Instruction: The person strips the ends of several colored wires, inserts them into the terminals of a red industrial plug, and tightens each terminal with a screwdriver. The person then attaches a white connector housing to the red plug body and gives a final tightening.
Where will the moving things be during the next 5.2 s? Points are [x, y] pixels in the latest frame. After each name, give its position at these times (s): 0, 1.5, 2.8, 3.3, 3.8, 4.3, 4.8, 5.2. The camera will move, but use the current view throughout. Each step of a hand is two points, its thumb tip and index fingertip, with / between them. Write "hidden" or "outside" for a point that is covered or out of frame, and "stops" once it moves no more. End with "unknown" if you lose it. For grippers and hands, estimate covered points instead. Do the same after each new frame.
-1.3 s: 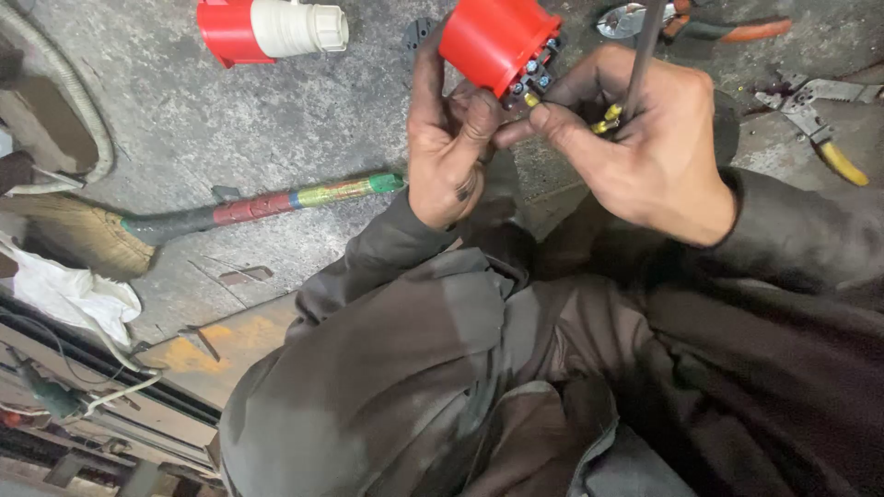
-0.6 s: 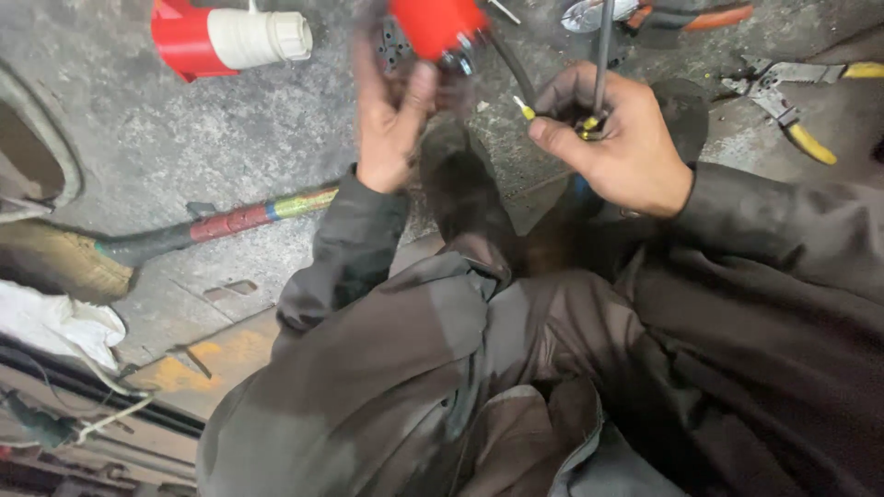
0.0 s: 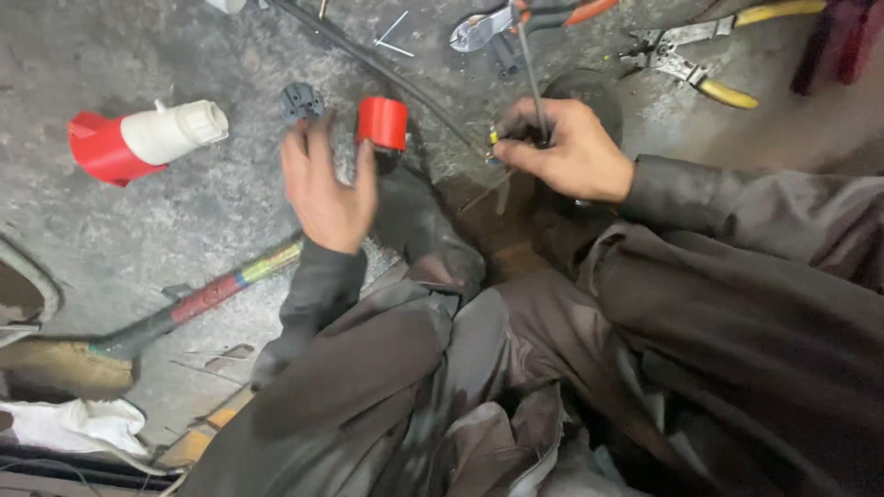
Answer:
red industrial plug body: [383, 127] [367, 147] stops
grey cable with yellow-tipped wires: [495, 142] [389, 176] [365, 212] [365, 215] [369, 212] [366, 216] [372, 220] [366, 225]
dark-handled screwdriver: [535, 90] [544, 136] stops
orange-handled diagonal cutters: [522, 18] [505, 27] [487, 176] [488, 177] [488, 179] [489, 185] [494, 180] [504, 168]
left hand: [366, 144]/[333, 110] [405, 183]/[406, 173] [393, 194]/[386, 182] [393, 195]/[385, 182] [398, 197]/[386, 180] [396, 202]/[387, 184] [402, 203]/[390, 184] [396, 200]/[392, 191]
right hand: [505, 153]/[501, 142] [546, 41]/outside [513, 209]/[456, 147] [511, 212]/[459, 156] [507, 216]/[464, 159] [510, 218]/[457, 162] [509, 206]/[462, 147] [487, 195]/[514, 173]

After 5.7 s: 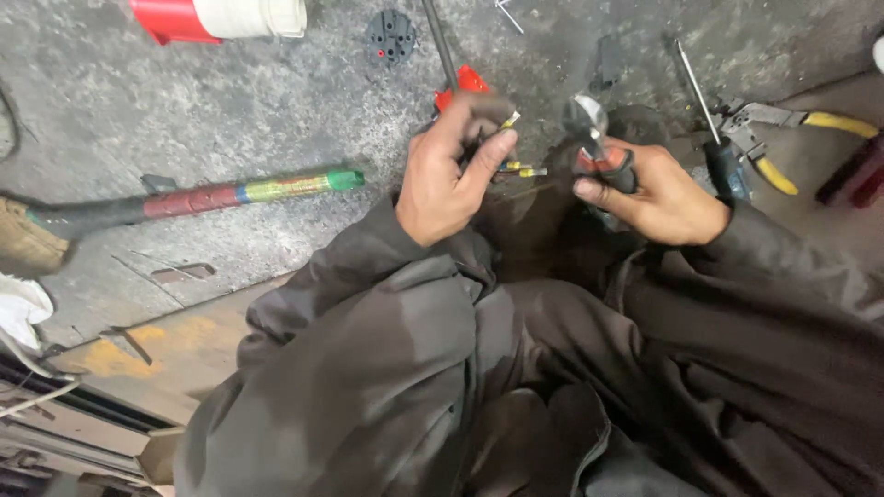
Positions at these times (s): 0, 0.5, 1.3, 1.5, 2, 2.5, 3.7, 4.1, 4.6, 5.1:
grey cable with yellow-tipped wires: [478, 138] [480, 122] [484, 142] [483, 146] [481, 149] [489, 155] [498, 149] [482, 121] [495, 101] [504, 121]
orange-handled diagonal cutters: [599, 155] [628, 144] [604, 149] [605, 155] [606, 161] [608, 164] [583, 150] [615, 141] [640, 148] [621, 157]
left hand: [513, 136]/[507, 107] [512, 137]/[519, 114] [518, 125]/[524, 116] [521, 129]/[528, 124] [522, 133]/[520, 136] [514, 147]/[524, 130] [517, 137]/[519, 131] [518, 143]/[536, 75] [530, 125]/[551, 84] [542, 143]/[536, 113]
right hand: [586, 192]/[584, 175] [613, 184]/[604, 157] [593, 189]/[583, 118] [597, 196]/[584, 122] [596, 198]/[587, 131] [603, 198]/[585, 128] [562, 172]/[575, 154] [603, 180]/[588, 162] [625, 196]/[598, 156] [611, 205]/[597, 170]

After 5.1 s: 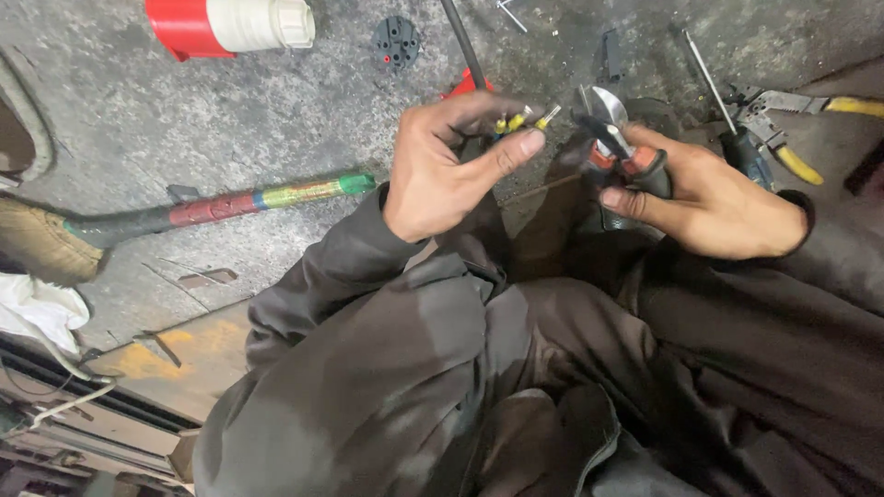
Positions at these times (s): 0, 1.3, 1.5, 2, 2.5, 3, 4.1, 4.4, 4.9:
red industrial plug body: [471, 86] [471, 86] [471, 86] [471, 86] [471, 86] [471, 86] hidden hidden [484, 110]
grey cable with yellow-tipped wires: [500, 126] [480, 158] [481, 158] [483, 158] [490, 155] [504, 137] [534, 110] [553, 138] [583, 113]
orange-handled diagonal cutters: [622, 156] [592, 177] [592, 178] [596, 173] [598, 165] [661, 123] [653, 32] stops
left hand: [537, 145]/[531, 117] [523, 164]/[526, 139] [524, 164]/[524, 140] [524, 159]/[524, 135] [528, 154]/[532, 129] [532, 154]/[536, 133] [529, 137]/[533, 122] [509, 100]/[508, 108] [477, 133]/[471, 64]
right hand: [613, 204]/[599, 170] [599, 223]/[580, 161] [598, 222]/[578, 157] [599, 212]/[575, 139] [569, 199]/[597, 173] [622, 158]/[644, 151] [533, 153]/[544, 143] [548, 177]/[572, 149] [585, 132]/[612, 101]

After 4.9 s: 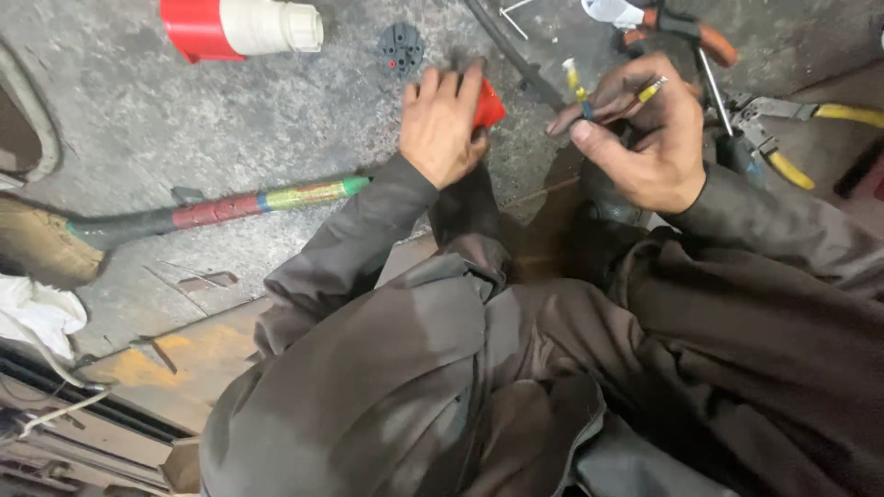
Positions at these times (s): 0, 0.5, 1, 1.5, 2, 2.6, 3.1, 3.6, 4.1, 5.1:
red industrial plug body: [485, 105] [398, 35] [383, 37] [431, 52] [417, 42] [433, 22] [430, 28] [415, 14] [442, 12] [448, 17]
grey cable with yellow-tipped wires: [583, 108] [576, 94] [559, 84] [573, 88] [562, 126] [577, 113] [576, 117] [534, 111] [541, 98] [547, 102]
left hand: [478, 128]/[472, 59] [386, 43]/outside outside [395, 9]/outside [351, 2]/[460, 6] [367, 19]/outside [352, 26]/outside [341, 1]/outside outside [381, 13]/outside
right hand: [585, 127]/[612, 96] [578, 114]/[615, 83] [591, 109]/[600, 20] [583, 100]/[600, 35] [562, 148]/[559, 121] [577, 133]/[609, 123] [572, 140]/[594, 121] [529, 129]/[545, 116] [538, 117]/[556, 106] [544, 117]/[572, 116]

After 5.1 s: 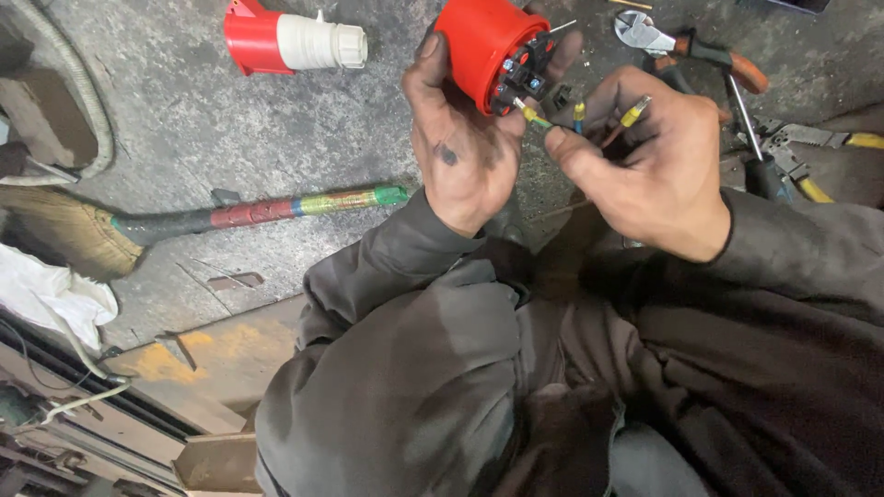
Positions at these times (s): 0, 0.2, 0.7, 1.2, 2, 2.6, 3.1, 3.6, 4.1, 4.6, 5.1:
red industrial plug body: [493, 52] [493, 51] [489, 51] [501, 55] [545, 208] [544, 211] [512, 211] [519, 230] [520, 237] [517, 247] [515, 252]
grey cable with yellow-tipped wires: [569, 127] [576, 125] [576, 115] [603, 128] [612, 168] [588, 166] [559, 159] [559, 195] [552, 205] stops
orange-handled diagonal cutters: [677, 50] [677, 50] [677, 50] [677, 50] [677, 50] [677, 50] [658, 81] [659, 186] [638, 176] [631, 182] [629, 187]
left hand: [430, 48]/[486, 9] [486, 84]/[448, 36] [456, 61]/outside [444, 43]/[495, 23] [589, 182]/[601, 136] [585, 168]/[591, 165] [555, 167]/[572, 154] [566, 198]/[587, 187] [564, 205]/[580, 195] [561, 214]/[573, 206] [559, 219]/[575, 211]
right hand: [566, 140]/[591, 140] [570, 135]/[594, 139] [567, 134]/[596, 130] [566, 124]/[591, 105] [605, 182]/[613, 173] [641, 183]/[653, 148] [653, 125]/[689, 76] [658, 182]/[649, 116] [621, 182]/[630, 127] [616, 180]/[617, 131] [616, 195]/[609, 152]

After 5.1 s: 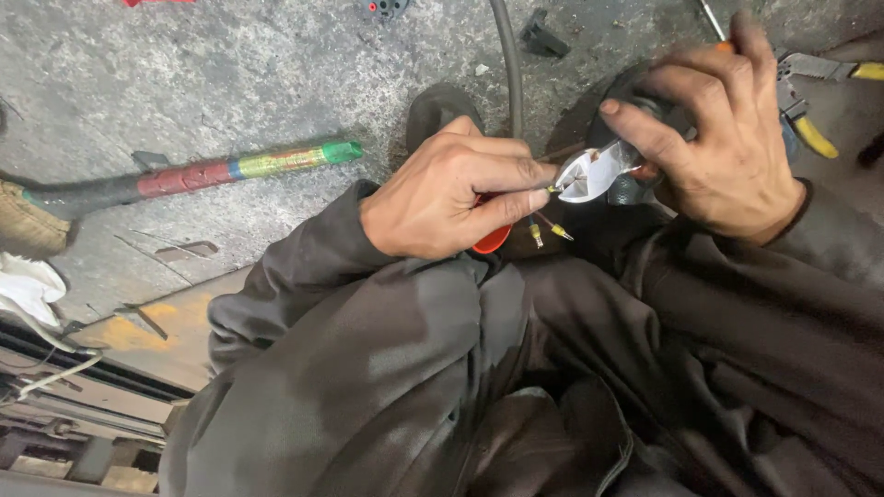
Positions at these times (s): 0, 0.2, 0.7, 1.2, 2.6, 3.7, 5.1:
red industrial plug body: [489, 235] [489, 235] [491, 219] [490, 209] [505, 203] [606, 30] [606, 30]
grey cable with yellow-tipped wires: [528, 191] [527, 191] [534, 184] [539, 181] [536, 155] [532, 134] [516, 139]
orange-handled diagonal cutters: [630, 155] [629, 157] [632, 149] [636, 146] [666, 120] [666, 120] [696, 129]
left hand: [539, 201]/[560, 188] [538, 199]/[556, 187] [536, 194]/[553, 174] [543, 186]/[557, 165] [532, 158]/[540, 148] [552, 160]/[556, 135] [536, 164]/[538, 102]
right hand: [614, 158]/[605, 101] [616, 152]/[609, 105] [616, 150]/[606, 96] [628, 123]/[611, 100] [642, 142]/[642, 68] [661, 120]/[635, 50] [659, 136]/[663, 50]

